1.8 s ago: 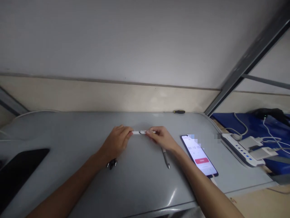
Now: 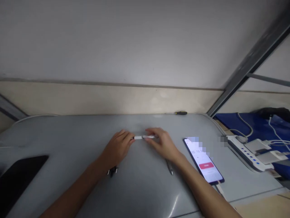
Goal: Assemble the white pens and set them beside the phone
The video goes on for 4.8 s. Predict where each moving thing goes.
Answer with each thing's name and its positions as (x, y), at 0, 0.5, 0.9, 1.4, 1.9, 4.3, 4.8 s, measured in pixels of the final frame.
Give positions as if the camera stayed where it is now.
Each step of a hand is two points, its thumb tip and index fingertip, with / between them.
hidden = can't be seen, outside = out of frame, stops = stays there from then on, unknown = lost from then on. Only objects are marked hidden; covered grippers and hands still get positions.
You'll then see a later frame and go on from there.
white pen with gray grip: (138, 137) (140, 141) (141, 143) (140, 143) (140, 142) hidden (175, 156)
right hand: (147, 139)/(145, 133) (147, 140)/(144, 141) stops

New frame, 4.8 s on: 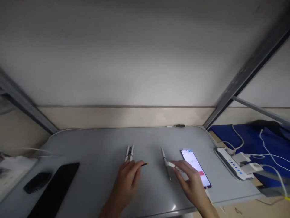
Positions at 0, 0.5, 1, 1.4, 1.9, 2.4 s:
white pen with gray grip: (173, 165) (156, 162) (153, 164) (151, 166) (149, 168) (149, 169)
left hand: (140, 168)/(146, 164) (149, 165)/(153, 163) (149, 166)/(152, 167) (145, 168)/(148, 168) (142, 170)/(147, 169) (143, 171)/(147, 169)
right hand: (176, 169)/(171, 164) (163, 163)/(156, 159) (159, 164)/(155, 165) (157, 168)/(156, 163) (159, 165)/(159, 170) (159, 165)/(158, 172)

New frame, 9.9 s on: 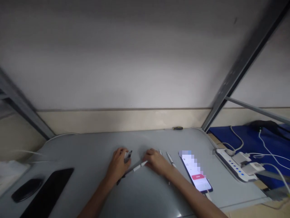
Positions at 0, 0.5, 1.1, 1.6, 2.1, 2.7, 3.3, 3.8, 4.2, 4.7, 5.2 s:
white pen with gray grip: (136, 168) (163, 143) (148, 135) (139, 139) (144, 145) (145, 149) (145, 150) (145, 149) (146, 147) (146, 149) (147, 150)
black pen: (127, 158) (122, 176) stops
left hand: (128, 158)/(129, 152) (141, 145)/(141, 140) (145, 136)/(143, 139) (137, 140)/(135, 146) (140, 146)/(140, 151) (140, 149)/(141, 154) (138, 149)/(139, 155) (141, 150)/(142, 154) (141, 149)/(142, 153) (144, 151)/(144, 152) (143, 151)/(144, 152)
right hand: (146, 162)/(144, 162) (171, 144)/(170, 144) (176, 147)/(172, 144) unknown

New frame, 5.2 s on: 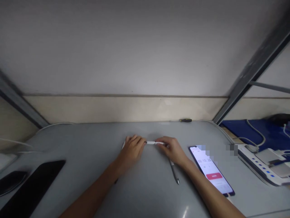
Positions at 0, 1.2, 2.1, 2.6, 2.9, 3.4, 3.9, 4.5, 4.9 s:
white pen with gray grip: (150, 142) (151, 144) (149, 142) (149, 142) (149, 140) (149, 140) (148, 140) (147, 144) (162, 145)
left hand: (145, 144)/(147, 145) (148, 146)/(149, 147) (145, 143)/(147, 143) (145, 143)/(148, 143) (145, 143)/(148, 143) (145, 143)/(147, 143) (144, 142)/(145, 145) (137, 144)/(141, 149) (149, 149)/(149, 150)
right hand: (158, 144)/(155, 143) (159, 144)/(155, 144) (160, 142)/(161, 144) (159, 144)/(160, 131) (160, 141)/(160, 136) (158, 145)/(159, 138) (158, 142)/(158, 135) (156, 147)/(156, 151) (163, 135)/(164, 140)

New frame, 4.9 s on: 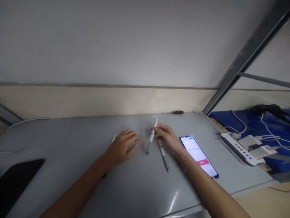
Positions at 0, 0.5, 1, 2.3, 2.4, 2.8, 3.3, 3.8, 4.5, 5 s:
white pen with gray grip: (152, 137) (160, 135) (163, 133) (162, 144) (163, 147) (165, 153) (166, 157) stops
black pen: (105, 175) (105, 175) (105, 175) (105, 175) (105, 175) (105, 175) (105, 175) (107, 168) (134, 141) (144, 143)
left hand: (139, 141)/(139, 143) (136, 138)/(134, 143) (136, 137)/(134, 142) (135, 137)/(134, 140) (136, 137)/(134, 141) (135, 137)/(135, 140) (123, 130)/(124, 131) (120, 136)/(121, 136) (137, 139)/(141, 137) (145, 145)/(148, 139)
right hand: (153, 127)/(154, 132) (160, 123)/(160, 115) (161, 122)/(163, 116) (161, 127)/(158, 123) (161, 127)/(158, 126) (159, 133)/(158, 132) (159, 133)/(158, 135) (157, 133)/(156, 133) (150, 139)/(146, 133) (147, 138)/(145, 142)

